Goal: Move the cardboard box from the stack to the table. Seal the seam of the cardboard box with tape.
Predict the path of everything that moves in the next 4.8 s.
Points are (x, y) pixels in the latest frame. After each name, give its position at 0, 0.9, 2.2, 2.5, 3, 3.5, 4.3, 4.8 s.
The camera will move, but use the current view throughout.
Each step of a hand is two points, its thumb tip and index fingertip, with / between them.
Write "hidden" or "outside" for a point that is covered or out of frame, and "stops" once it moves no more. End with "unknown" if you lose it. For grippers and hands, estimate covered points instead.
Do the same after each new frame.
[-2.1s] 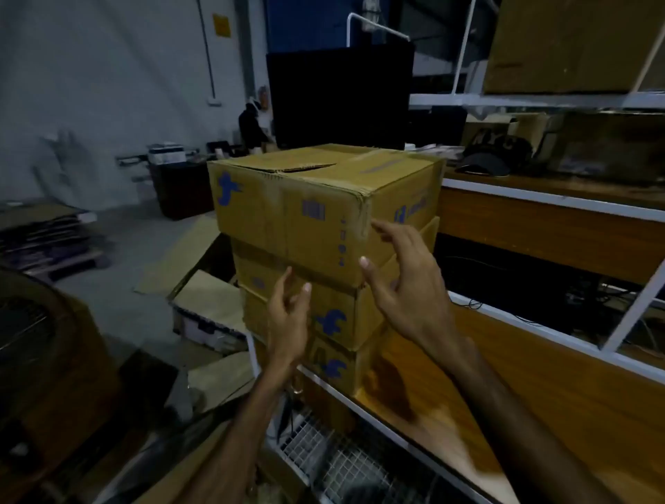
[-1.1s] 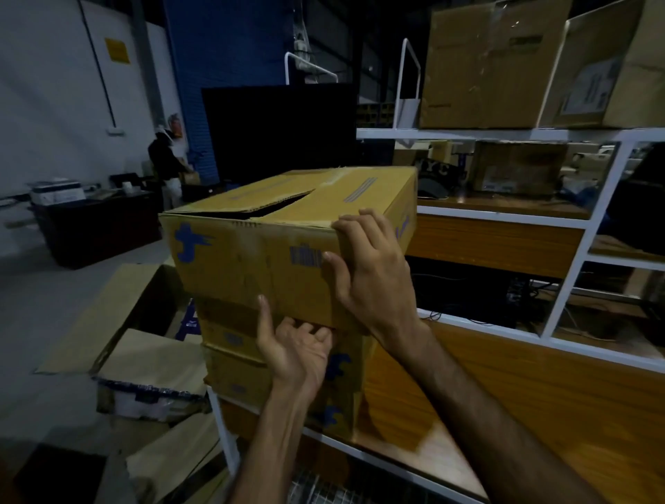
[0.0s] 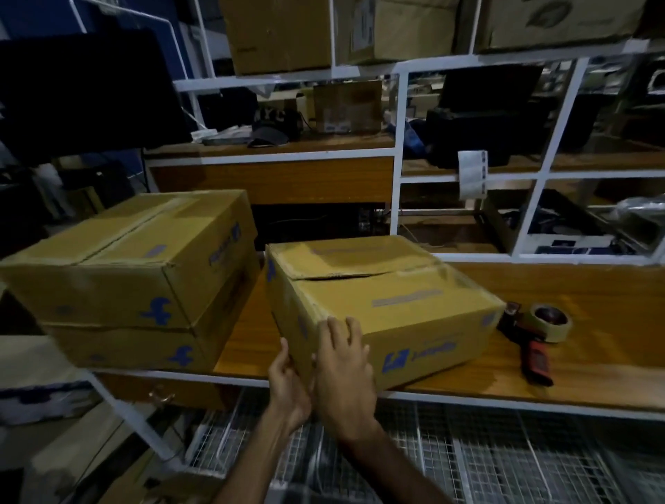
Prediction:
yellow-brown cardboard box: (379, 307) (356, 314) (415, 304) stops
red tape dispenser with clear tape roll: (537, 333) (537, 333) (533, 324) (536, 325) (569, 284) (550, 234) (455, 214) (424, 209)
left hand: (294, 332)/(319, 339) (291, 336)/(279, 307) (487, 316)/(469, 286) (492, 317)/(478, 285) (530, 321)/(509, 289) (488, 237)/(492, 255) (398, 243)/(413, 242) (384, 233)/(385, 241)
right hand: (312, 365)/(322, 325) (427, 296)/(442, 293) (524, 343)/(534, 332) (519, 347)/(522, 335) (558, 305)/(565, 284) (536, 264)/(542, 245) (442, 245)/(445, 225) (415, 240)/(417, 225)

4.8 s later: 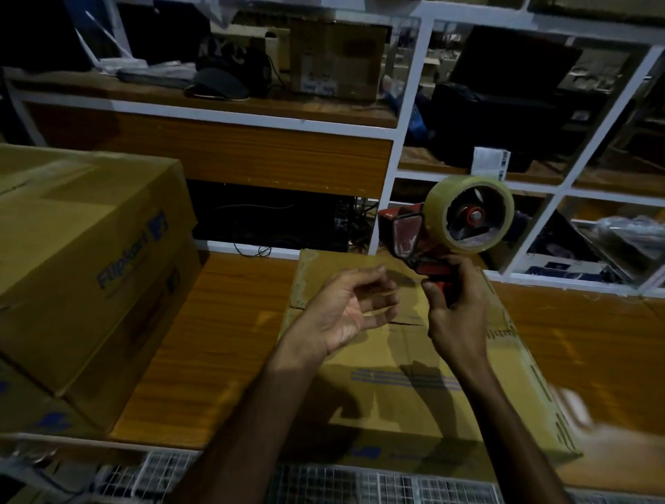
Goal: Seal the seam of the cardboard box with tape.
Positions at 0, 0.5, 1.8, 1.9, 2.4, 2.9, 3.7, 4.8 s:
red tape dispenser with clear tape roll: (447, 237) (376, 241) (352, 267) (350, 273) (355, 282) (356, 283) (372, 289) (535, 310)
left hand: (388, 273)/(387, 283) (308, 268)/(308, 281) (270, 293)/(268, 307) (274, 299)/(276, 308) (269, 320)/(270, 331) (310, 316)/(310, 297) (295, 311)/(306, 302) (471, 347)/(412, 313)
right hand: (427, 280)/(434, 261) (382, 285)/(380, 269) (390, 295)/(375, 277) (387, 296)/(373, 283) (371, 320)/(371, 293) (380, 317)/(374, 297) (404, 313)/(388, 290) (549, 339)/(539, 317)

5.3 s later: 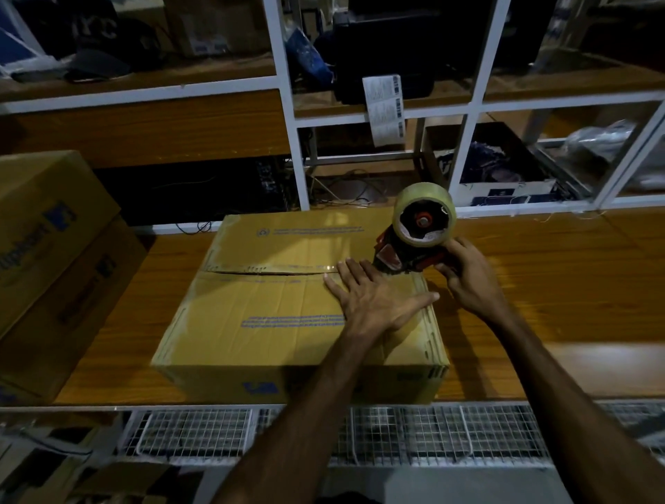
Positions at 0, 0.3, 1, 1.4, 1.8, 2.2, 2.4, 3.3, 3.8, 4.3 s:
yellow-brown cardboard box: (306, 301) (306, 301) (261, 287) (258, 281) stops
red tape dispenser with clear tape roll: (418, 236) (413, 238) (444, 245) (412, 267) (405, 267) (393, 260) (397, 259) (401, 267) (396, 262) (419, 260)
left hand: (437, 292)/(359, 259) (426, 293)/(355, 259) (363, 292)/(316, 255) (363, 294)/(319, 254) (363, 295)/(322, 254) (363, 298)/(321, 257) (363, 297)/(322, 258) (366, 301)/(336, 258) (368, 301)/(338, 259) (370, 298)/(347, 257)
right hand: (440, 267)/(433, 247) (435, 269)/(428, 250) (470, 281)/(460, 254) (442, 291)/(429, 267) (438, 296)/(423, 272) (426, 293)/(414, 264) (431, 295)/(417, 265) (437, 302)/(420, 272) (436, 300)/(420, 268) (467, 291)/(438, 252)

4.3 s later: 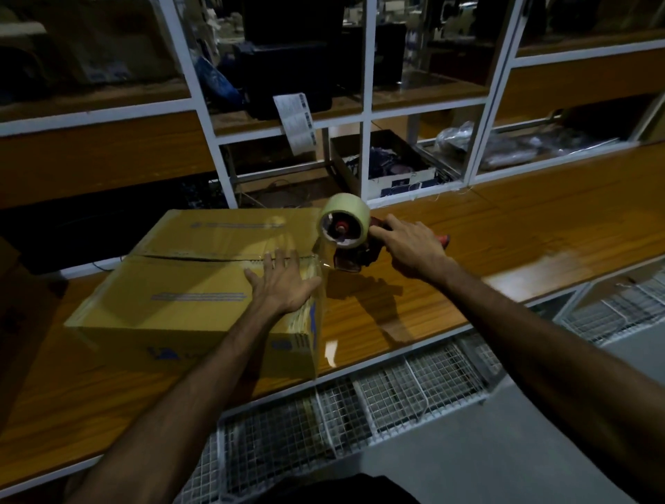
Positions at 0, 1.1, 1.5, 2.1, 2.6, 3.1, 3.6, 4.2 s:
red tape dispenser with clear tape roll: (353, 236) (351, 255) (403, 253) (368, 263) (369, 266) stops
left hand: (321, 276)/(293, 249) (316, 277)/(317, 258) (314, 277)/(312, 249) (320, 291)/(321, 261) (318, 289)/(314, 273) (313, 264)/(317, 253) (183, 254)/(157, 242) (143, 259)/(139, 279)
right hand: (394, 251)/(367, 226) (383, 274)/(368, 255) (424, 280)/(414, 261) (378, 285)/(375, 261) (367, 289)/(373, 268) (302, 254)/(302, 249) (272, 267)/(304, 250) (142, 279)/(191, 260)

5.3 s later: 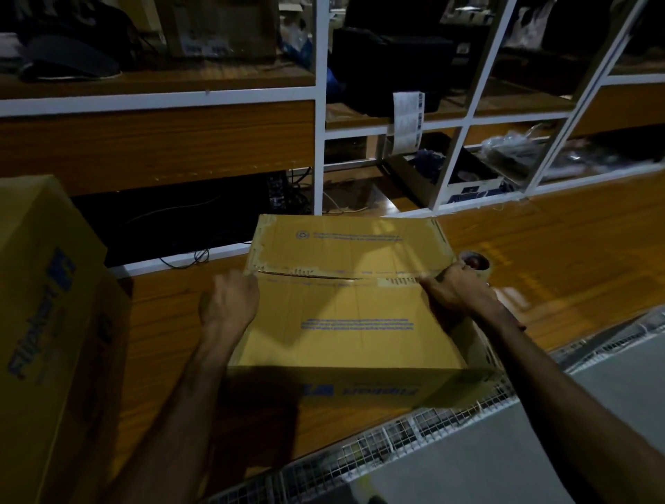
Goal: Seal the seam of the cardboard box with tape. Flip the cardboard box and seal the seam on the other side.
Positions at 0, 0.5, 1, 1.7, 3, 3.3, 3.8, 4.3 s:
yellow-brown cardboard box: (359, 307) (357, 310) (341, 309) (370, 320) (356, 309) stops
red tape dispenser with clear tape roll: (476, 270) (476, 270) (476, 270) (476, 270) (466, 279) (493, 262) (500, 239) (491, 223)
left hand: (250, 272)/(245, 297) (476, 337)/(430, 300) (479, 374)/(451, 328) (314, 408)/(335, 364) (484, 284)/(458, 278) (478, 257)/(474, 275) (473, 248)/(483, 281) (462, 289)/(471, 269)

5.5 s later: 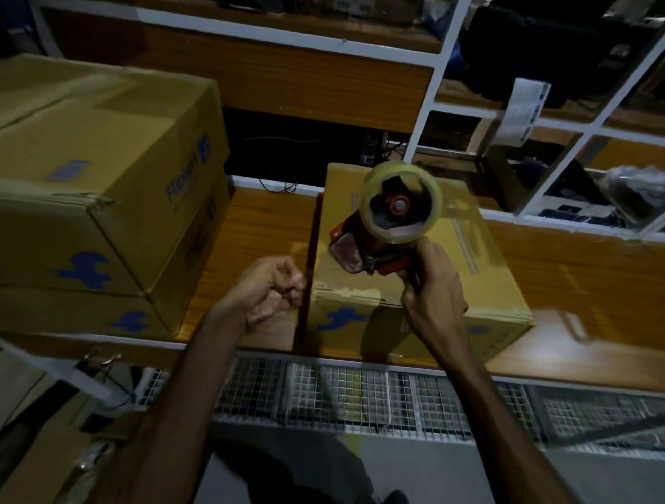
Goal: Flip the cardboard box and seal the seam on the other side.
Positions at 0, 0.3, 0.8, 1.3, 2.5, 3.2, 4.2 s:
red tape dispenser with clear tape roll: (387, 227) (403, 221) (396, 237) (400, 258) (400, 260) (395, 260) (558, 276)
left hand: (298, 285)/(293, 279) (279, 288)/(269, 286) (288, 304)/(278, 306) (305, 319)/(304, 323) (313, 311)/(309, 296) (323, 303)/(327, 288) (331, 307)/(332, 288)
right hand: (407, 272)/(405, 260) (424, 270)/(418, 246) (413, 277)/(407, 258) (413, 298)/(405, 279) (408, 297)/(404, 285) (407, 295)/(406, 277) (558, 311)/(559, 294)

